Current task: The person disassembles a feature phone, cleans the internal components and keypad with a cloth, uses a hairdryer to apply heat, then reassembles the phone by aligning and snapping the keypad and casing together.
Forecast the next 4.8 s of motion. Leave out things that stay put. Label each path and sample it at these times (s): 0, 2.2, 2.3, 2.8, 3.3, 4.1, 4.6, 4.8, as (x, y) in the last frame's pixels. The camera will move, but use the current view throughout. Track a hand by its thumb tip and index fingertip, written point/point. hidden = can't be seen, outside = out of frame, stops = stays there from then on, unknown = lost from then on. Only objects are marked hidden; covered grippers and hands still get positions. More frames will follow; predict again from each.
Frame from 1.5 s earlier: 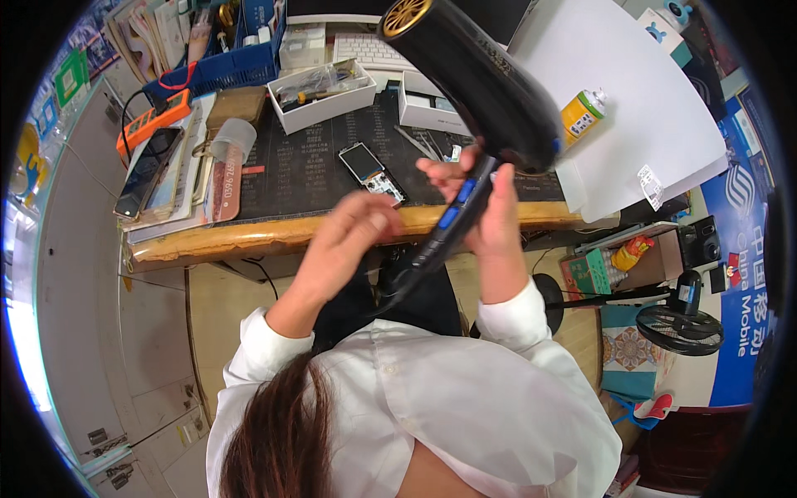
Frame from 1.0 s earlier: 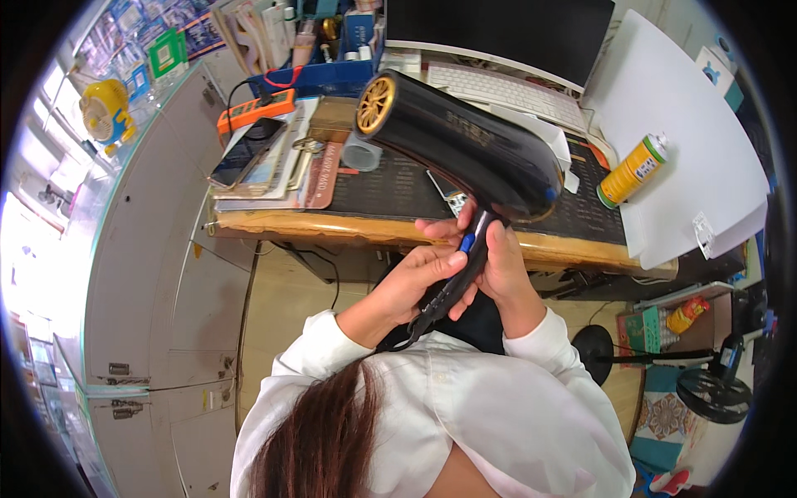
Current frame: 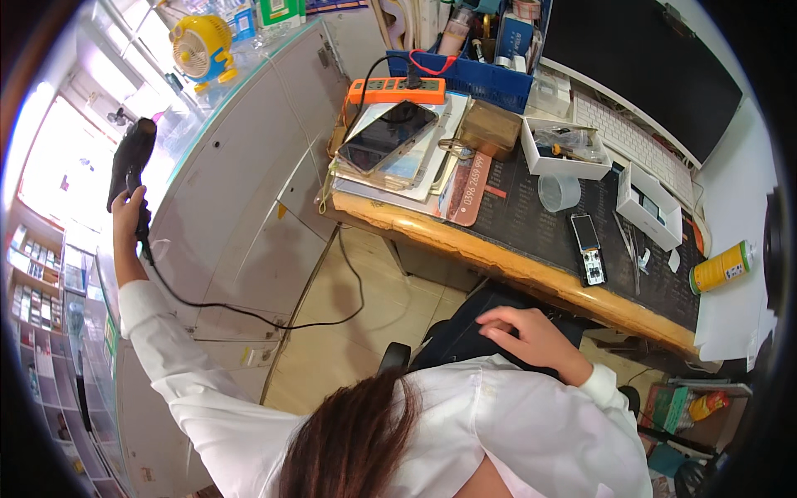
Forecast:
black hair dryer: (132, 162) hidden (199, 180) (199, 180) (199, 180) (199, 180) (385, 258) (389, 261)
clear plastic spray can cap: (559, 190) hidden (762, 236) (751, 244) (752, 247) stops

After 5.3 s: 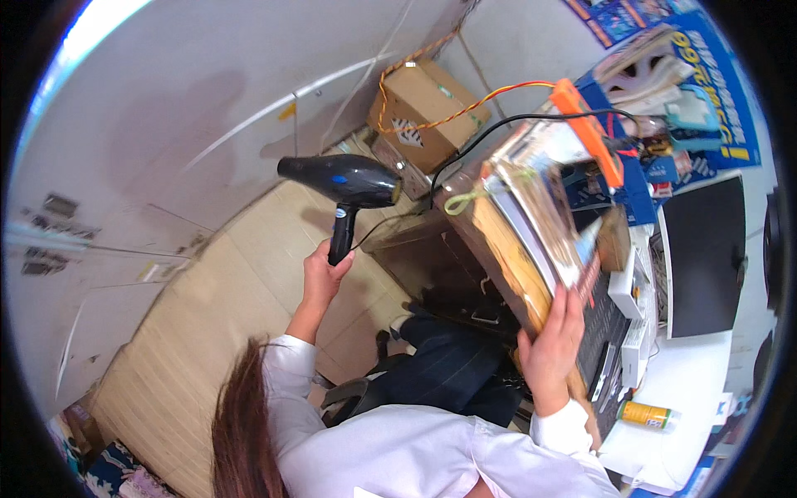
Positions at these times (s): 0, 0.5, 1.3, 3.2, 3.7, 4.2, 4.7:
black hair dryer: (345, 183) (246, 143) (562, 230) (610, 49) hidden hidden (618, 455)
left hand: (352, 254)/(342, 249) (299, 318)/(226, 278) (453, 362)/(443, 354) (580, 103)/(566, 88) unknown
right hand: (526, 334)/(562, 289) (514, 299)/(547, 267) (523, 296)/(546, 267) (603, 109)/(610, 108) (683, 150)/(738, 143) outside/(491, 467) (534, 453)/(518, 441)

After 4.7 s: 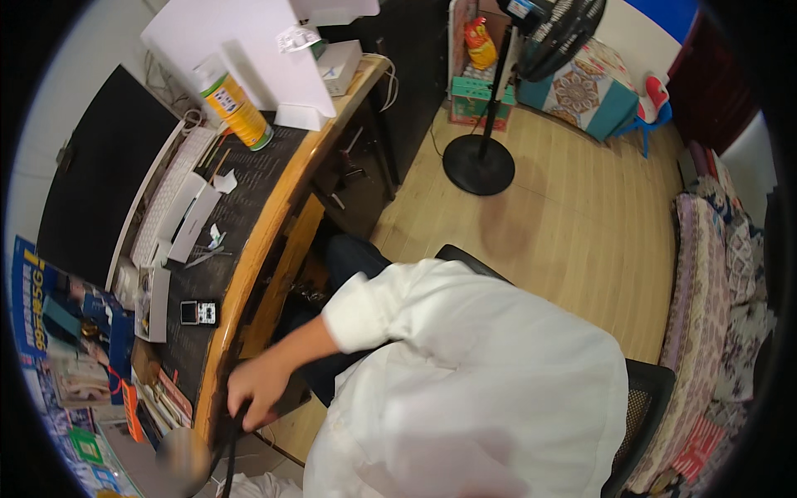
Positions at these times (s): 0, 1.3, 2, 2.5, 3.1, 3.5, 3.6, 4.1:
black hair dryer: (182, 458) outside outside (483, 106) (443, 227) (423, 220) (415, 217) (408, 236)
right hand: (257, 432)/(272, 419) (449, 17)/(463, 10) outside (482, 135)/(488, 116) (461, 223)/(455, 219) (434, 221)/(433, 217) (425, 222)/(426, 218) (417, 244)/(420, 240)

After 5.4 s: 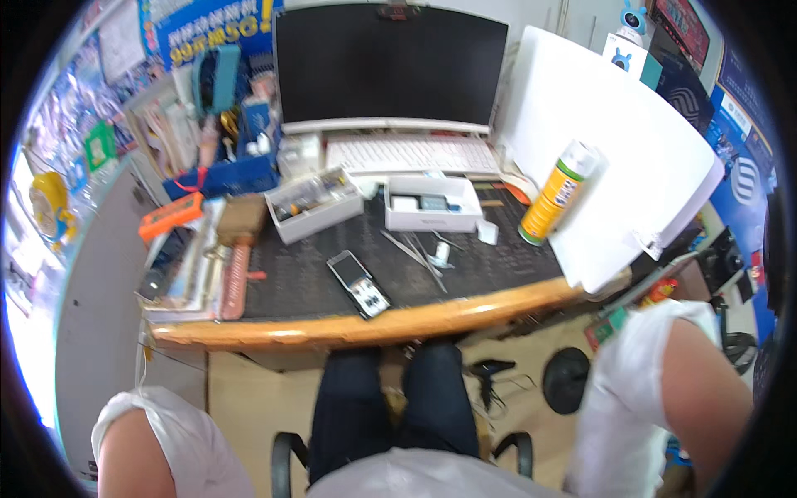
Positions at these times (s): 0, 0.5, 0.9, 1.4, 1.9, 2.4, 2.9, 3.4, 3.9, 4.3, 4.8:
small white cloth: (487, 232) (487, 232) (487, 232) (487, 232) (487, 232) (483, 230) (431, 248) (374, 275) (361, 275) (437, 251) (493, 233)

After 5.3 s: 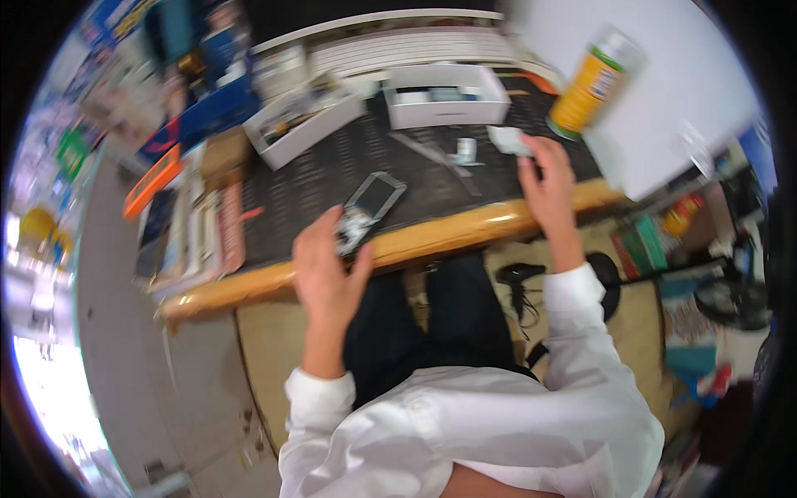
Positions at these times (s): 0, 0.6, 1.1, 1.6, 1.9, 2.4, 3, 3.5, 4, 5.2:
thin black plastic strip: hidden (478, 164) (466, 136) (365, 233) (362, 251) (404, 304) (380, 234) (378, 227) stops
left hand: (365, 246)/(340, 210) (363, 247)/(333, 212) (356, 250)/(325, 214) (378, 255)/(375, 236) (355, 257)/(369, 253) (404, 316)/(403, 321) (360, 285)/(347, 275) (365, 270)/(348, 259) (364, 271)/(347, 257) (362, 276)/(359, 263)
right hand: (524, 161)/(524, 141) (487, 168)/(489, 159) (481, 150)/(482, 150) (390, 253)/(384, 258) (386, 273)/(388, 268) (418, 301)/(412, 288) (413, 225)/(406, 214) (404, 220)/(396, 209) stops

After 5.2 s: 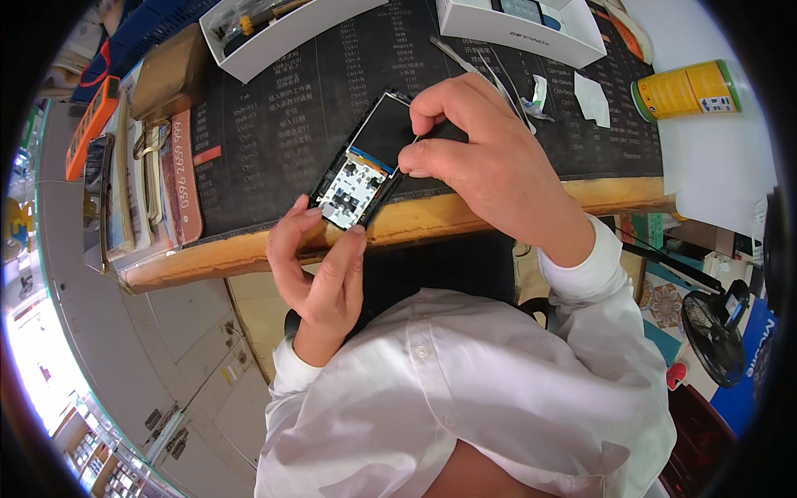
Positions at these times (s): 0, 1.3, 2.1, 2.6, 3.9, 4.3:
left hand: (359, 238)/(356, 227) (356, 237)/(360, 223) (354, 234)/(357, 217) (362, 228)/(356, 214) (361, 221)/(352, 210) (364, 219)/(319, 208)
right hand: (426, 172)/(420, 162) (424, 170)/(416, 156) (427, 184)/(412, 172) (419, 159)/(420, 90) (406, 164)/(430, 84) (406, 161)/(423, 82)

